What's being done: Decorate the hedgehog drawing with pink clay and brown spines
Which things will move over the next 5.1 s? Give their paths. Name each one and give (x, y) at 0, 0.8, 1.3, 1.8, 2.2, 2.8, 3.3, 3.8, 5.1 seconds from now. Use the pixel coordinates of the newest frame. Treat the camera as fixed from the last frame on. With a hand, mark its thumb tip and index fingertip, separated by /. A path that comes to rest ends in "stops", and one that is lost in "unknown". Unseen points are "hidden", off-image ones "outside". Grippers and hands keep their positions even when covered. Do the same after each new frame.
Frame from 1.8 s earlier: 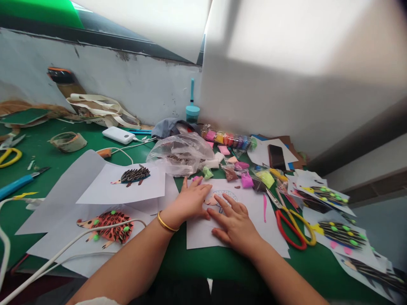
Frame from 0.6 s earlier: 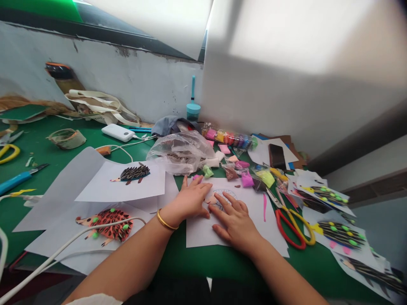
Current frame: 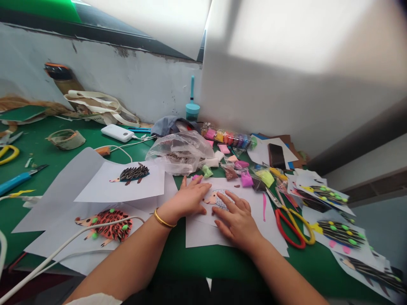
small rolled piece of brown clay: hidden (212, 212) (212, 210) (212, 209) (212, 211) (218, 207) (225, 202) stops
right hand: (215, 220)/(212, 209) (220, 218)/(211, 205) (216, 222)/(209, 213) (216, 213)/(218, 207) (212, 211)/(216, 208) (220, 206)/(220, 206) (226, 204)/(226, 199) (225, 206)/(225, 199) (228, 204)/(225, 202)

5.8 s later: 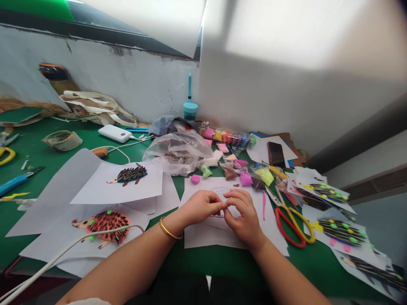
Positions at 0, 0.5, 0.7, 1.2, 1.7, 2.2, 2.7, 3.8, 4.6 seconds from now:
small bag of brown clay: (230, 173) (230, 173) (230, 173) (230, 173) (230, 172) (228, 170) (229, 171) (221, 187) (220, 188)
left hand: (229, 205)/(223, 213) (221, 203)/(218, 209) (219, 190)/(219, 200) (217, 191)/(218, 190) (211, 186)/(213, 186) (208, 183)/(209, 183) (209, 182)/(209, 184) (217, 187)/(217, 186) (211, 188)/(214, 182)
right hand: (227, 206)/(224, 206) (232, 207)/(232, 209) (234, 201)/(229, 202) (228, 197)/(223, 195) (235, 180)/(234, 181) (219, 182)/(218, 183) (227, 173)/(232, 171) (222, 192)/(218, 185) (217, 194)/(217, 190)

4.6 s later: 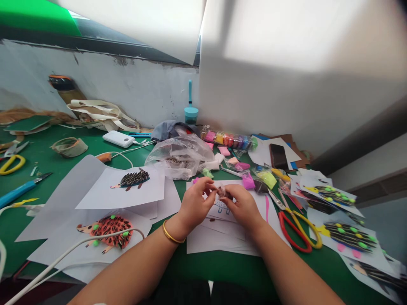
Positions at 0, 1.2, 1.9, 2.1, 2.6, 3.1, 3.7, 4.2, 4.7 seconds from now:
small bag of brown clay: (222, 191) (232, 181) (237, 182) stops
small rolled piece of brown clay: hidden hidden hidden hidden (222, 201) (219, 208) hidden hidden hidden
left hand: (213, 192)/(216, 186) (197, 186)/(198, 188) (196, 178)/(197, 179) (201, 179)/(200, 175) (224, 198)/(219, 205) (213, 186)/(214, 193) (205, 226)/(210, 219) stops
right hand: (219, 198)/(219, 194) (237, 185)/(232, 178) (223, 213)/(220, 205) (225, 210)/(222, 200) (225, 207)/(222, 202) (220, 209)/(218, 210) (219, 213)/(212, 210) (218, 220)/(209, 212) (224, 221)/(208, 208)

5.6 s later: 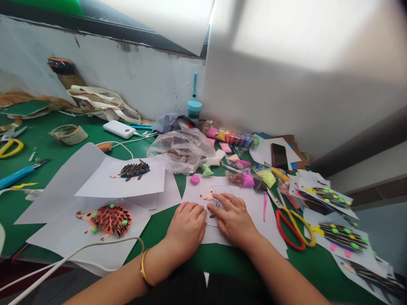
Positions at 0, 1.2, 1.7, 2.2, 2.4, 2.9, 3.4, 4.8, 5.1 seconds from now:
small rolled piece of brown clay: hidden hidden hidden hidden hidden hidden (216, 214) hidden (205, 205)
right hand: (220, 216)/(208, 206) (221, 218)/(207, 206) (219, 216)/(210, 205) (217, 215)/(212, 210) (216, 216)/(210, 210) (215, 216)/(208, 203) (222, 212)/(215, 207) (211, 213)/(205, 206) (213, 214)/(204, 202)

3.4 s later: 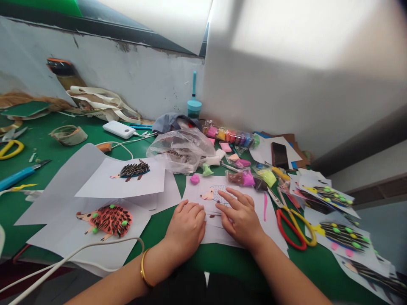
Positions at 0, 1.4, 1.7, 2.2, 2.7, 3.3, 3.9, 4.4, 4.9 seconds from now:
small rolled piece of brown clay: (216, 213) hidden (205, 204) hidden hidden hidden hidden hidden (208, 211)
right hand: (223, 212)/(216, 207) (212, 213)/(205, 206) (213, 213)/(205, 202) (214, 213)/(207, 206) (213, 215)/(206, 207) (212, 217)/(204, 208) (211, 216)/(205, 211) (213, 214)/(208, 207) (213, 213)/(208, 210)

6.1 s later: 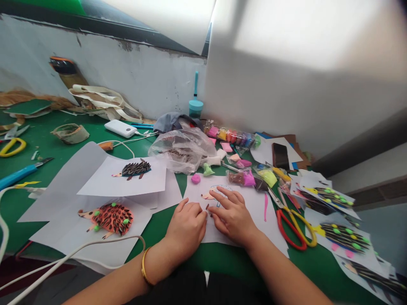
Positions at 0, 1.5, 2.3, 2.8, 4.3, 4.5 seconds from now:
small rolled piece of brown clay: (208, 207) (218, 203) stops
right hand: (214, 213)/(208, 211) (221, 202)/(217, 204) (225, 210)/(219, 207) (225, 212)/(218, 208) (226, 209)/(218, 205) (227, 208)/(219, 203)

